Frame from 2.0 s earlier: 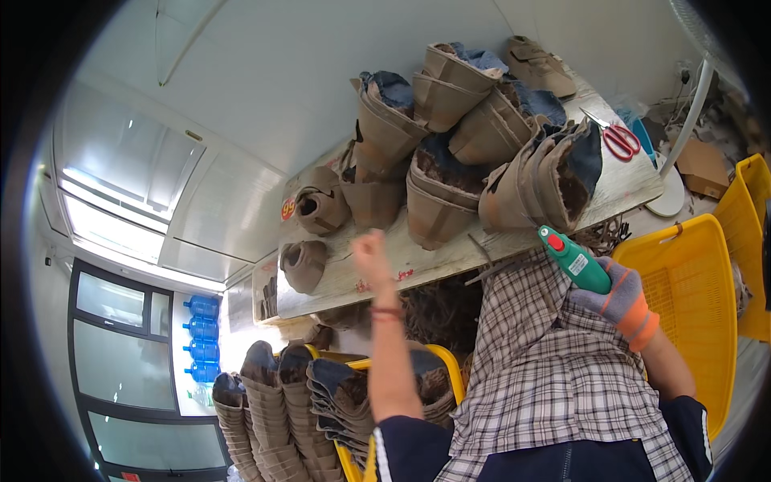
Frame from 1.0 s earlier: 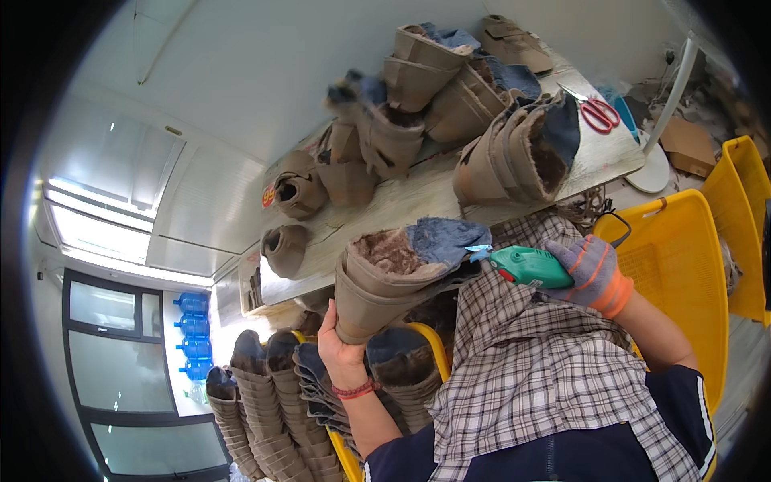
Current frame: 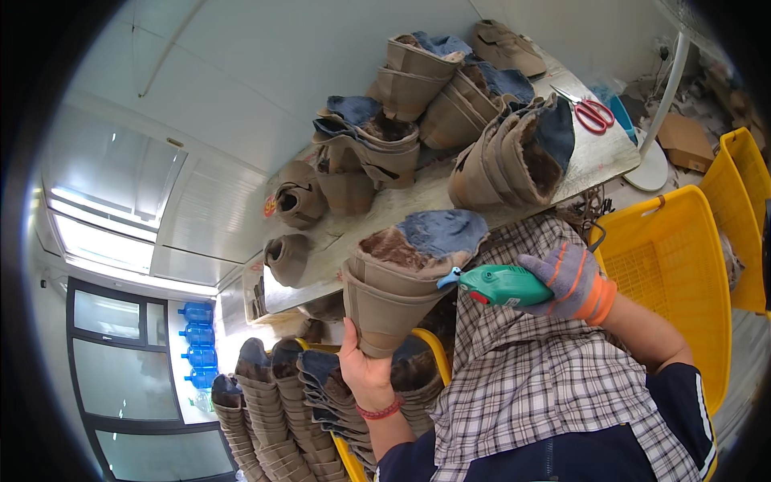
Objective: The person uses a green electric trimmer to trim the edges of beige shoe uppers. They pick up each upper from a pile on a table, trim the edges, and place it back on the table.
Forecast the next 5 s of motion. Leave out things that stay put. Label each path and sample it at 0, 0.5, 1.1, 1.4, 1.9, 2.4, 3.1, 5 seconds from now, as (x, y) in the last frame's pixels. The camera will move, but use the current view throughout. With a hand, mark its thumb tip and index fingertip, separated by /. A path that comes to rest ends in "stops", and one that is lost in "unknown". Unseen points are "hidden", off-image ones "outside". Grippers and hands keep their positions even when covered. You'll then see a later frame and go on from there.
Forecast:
green electric trimmer: (504, 286) (477, 291) (483, 270) (490, 274) (480, 261) (473, 227) (536, 220) (496, 271)
nested stack of beige shoe uppers: (401, 280) (380, 273) (379, 268) (394, 263) (383, 260) (411, 263) (272, 169) (291, 188)
beige shoe upper: (348, 193) (348, 193) (348, 193) (348, 193) (348, 193) (348, 193) (348, 193) (382, 251)
left hand: (343, 321)/(355, 298) (381, 350)/(360, 323) (415, 330)/(397, 315) (409, 330)/(391, 309) (435, 318)/(432, 308) (449, 335)/(450, 314) (278, 183)/(269, 185) (343, 305)/(345, 275)
right hand: (523, 305)/(525, 260) (494, 325)/(491, 275) (496, 308)/(497, 262) (503, 310)/(503, 265) (491, 300)/(501, 253) (477, 269)/(493, 230) (536, 259)/(550, 224) (514, 295)/(519, 248)

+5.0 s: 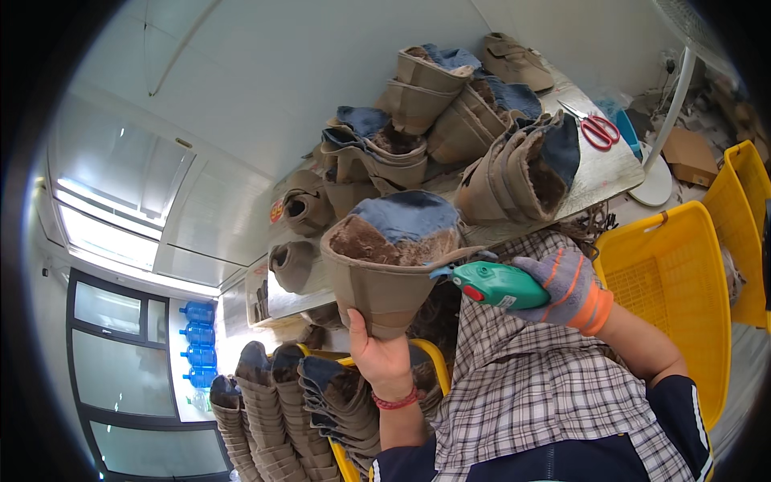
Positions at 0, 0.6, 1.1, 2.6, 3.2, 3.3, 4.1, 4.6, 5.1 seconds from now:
green electric trimmer: (499, 286) (472, 285) (483, 278) (539, 246) (526, 257) (516, 263) (531, 278) (514, 293) (493, 300)
beige shoe upper: (388, 263) (376, 269) (382, 269) (296, 193) stops
beige shoe upper: (349, 196) (349, 196) (349, 196) (349, 196) (334, 261) (341, 277) (415, 279) (421, 285) (382, 286)
left hand: (348, 314)/(351, 285) (405, 321)/(373, 299) (428, 309)/(417, 293) (318, 216)/(315, 219) (314, 273)/(319, 260) (311, 291)/(319, 275) (366, 300)/(371, 281) (368, 304)/(378, 283) (380, 334)/(369, 297)
right hand: (515, 310)/(522, 264) (487, 319)/(488, 269) (494, 315)/(500, 267) (540, 284)/(551, 249) (530, 294)/(540, 255) (523, 296)/(532, 255) (542, 298)/(548, 257) (528, 311)/(533, 270) (506, 327)/(510, 277)

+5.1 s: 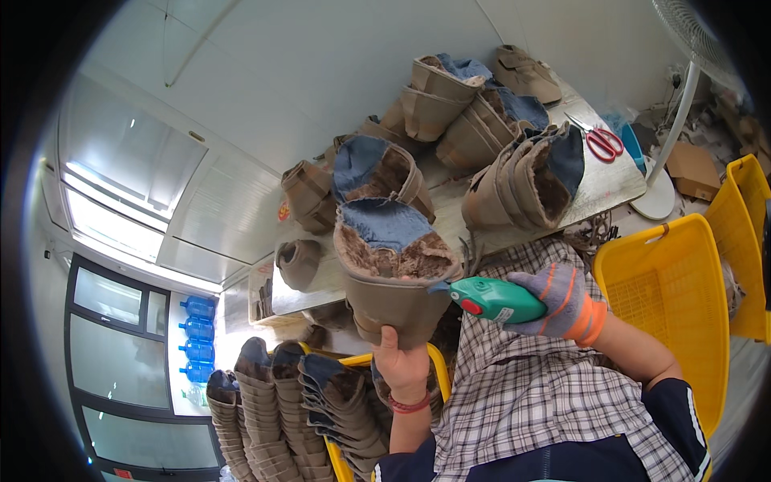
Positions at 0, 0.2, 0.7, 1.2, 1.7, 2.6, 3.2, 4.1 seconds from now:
green electric trimmer: (496, 300) (489, 298) (484, 280) (529, 240) (551, 249) (559, 262) (557, 262) (542, 279)
beige shoe upper: (395, 275) (398, 273) (388, 277) (369, 280) (340, 259) stops
nested stack of beige shoe uppers: (381, 176) (381, 176) (381, 176) (381, 176) (381, 176) (397, 203) (398, 221) (427, 275)
left hand: (386, 328)/(377, 293) (411, 324)/(387, 293) (448, 309)/(445, 293) (410, 319)/(396, 307) (390, 249)/(386, 246) (388, 233)/(389, 228) (355, 264)/(359, 250) (357, 306)/(367, 288)
right hand: (509, 327)/(514, 278) (501, 328)/(505, 279) (494, 321)/(498, 272) (528, 280)/(540, 241) (549, 286)/(562, 250) (556, 299)/(568, 264) (556, 299)/(568, 264) (553, 297)/(560, 258)

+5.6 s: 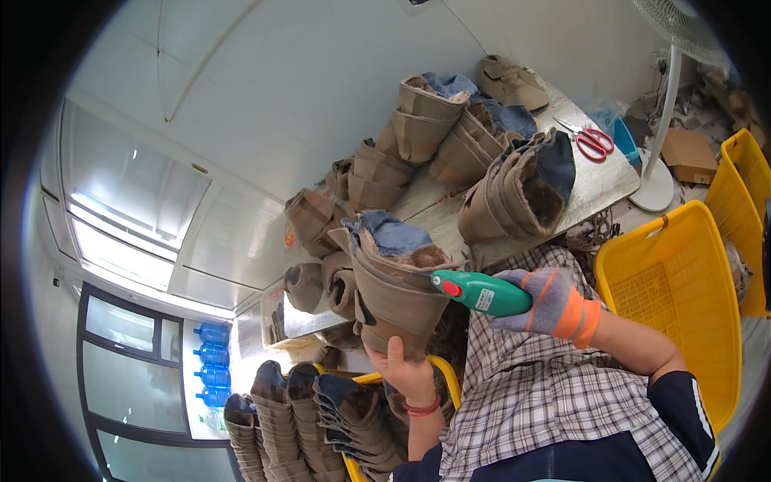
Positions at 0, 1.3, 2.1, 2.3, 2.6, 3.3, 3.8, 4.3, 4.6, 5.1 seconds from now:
green electric trimmer: (482, 293) (536, 243) (534, 253) (535, 267) (531, 277) (509, 291) (489, 309) (486, 287) (491, 274) (489, 254)
nested stack of beige shoe uppers: (395, 284) (258, 211) (359, 127) stops
beige shoe upper: (373, 195) (373, 195) (358, 237) (385, 261) (399, 271) (417, 273) (398, 277) (387, 272) (409, 273) (446, 295)
left hand: (393, 338)/(374, 319) (265, 230)/(253, 235) (297, 259)/(312, 240) (329, 286)/(341, 267) (345, 299)/(355, 281) (362, 306)/(372, 283) (375, 327)/(372, 301) (439, 318)/(434, 308) (459, 325)/(462, 310) (472, 349)/(479, 334)
right hand: (494, 330)/(498, 282) (539, 281)/(549, 253) (540, 283)/(552, 236) (545, 290)/(553, 246) (541, 298)/(548, 256) (523, 312)/(528, 267) (499, 340)/(499, 296) (496, 325)/(502, 279) (498, 314)/(509, 273) (495, 294)/(505, 259)

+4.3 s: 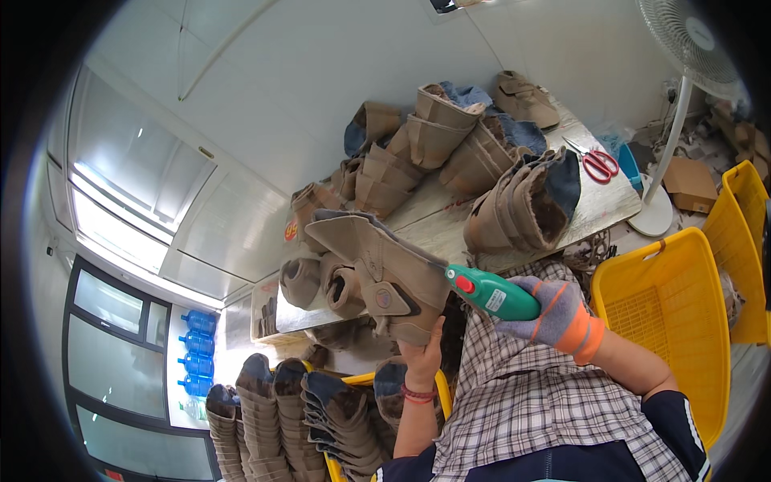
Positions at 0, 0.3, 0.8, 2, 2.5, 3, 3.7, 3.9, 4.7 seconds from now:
green electric trimmer: (492, 293) (497, 281) (496, 261) (542, 278) (534, 277) (532, 282) (564, 287) (558, 290) (534, 317)
beige shoe upper: (392, 272) (412, 276) (445, 301) (343, 136) stops
beige shoe upper: (378, 196) (378, 196) (378, 196) (389, 210) (372, 243) (342, 267) (450, 270) (454, 271) (448, 272)
left hand: (440, 321)/(437, 310) (458, 329)/(463, 315) (467, 356)/(476, 341) (391, 228)/(387, 222) (388, 273)/(386, 271) (286, 292)/(294, 273) (377, 277)/(387, 265) (383, 278)/(394, 265) (408, 337)/(397, 300)
right hand: (499, 330)/(507, 286) (502, 319)/(514, 281) (501, 300)/(511, 267) (542, 310)/(553, 280) (536, 309)/(546, 276) (537, 310)/(548, 264) (570, 304)/(585, 265) (564, 308)/(579, 269) (539, 352)/(546, 299)

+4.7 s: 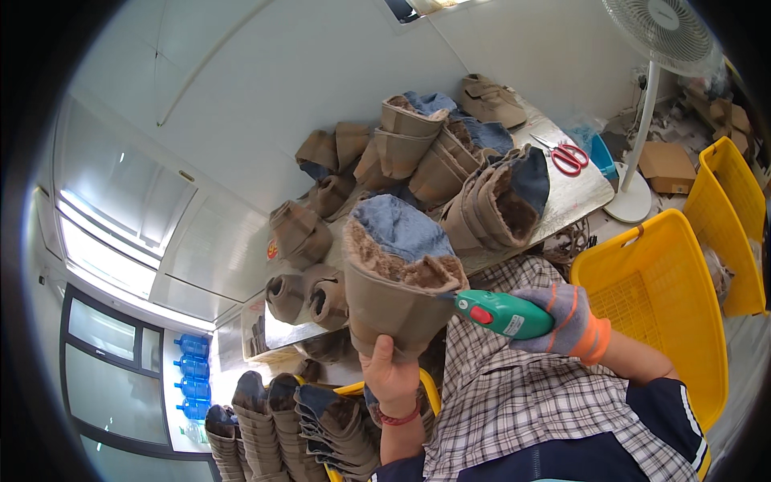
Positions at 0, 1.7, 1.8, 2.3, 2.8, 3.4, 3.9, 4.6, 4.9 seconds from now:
green electric trimmer: (504, 313) (531, 250) (532, 251) (521, 264) (515, 290) (506, 301) (488, 316) (495, 329) (483, 334)
beige shoe upper: (400, 277) (338, 213) stops
nested stack of beige shoe uppers: (376, 221) (376, 221) (376, 221) (360, 244) (393, 298) (408, 297) (401, 300) (387, 318) (366, 317)
left hand: (382, 342)/(369, 308) (318, 243)/(299, 244) (323, 247)/(306, 249) (330, 281)/(339, 268) (340, 317)/(352, 305) (355, 317)/(368, 303) (360, 342)/(369, 319) (350, 367)/(357, 343) (357, 384)/(349, 356)
right hand: (512, 347)/(514, 296) (526, 287)/(537, 256) (527, 288)/(538, 257) (525, 297)/(532, 256) (532, 306)/(531, 268) (519, 317)/(521, 278) (500, 340)/(502, 294) (509, 344)/(505, 304) (499, 356)/(493, 309)

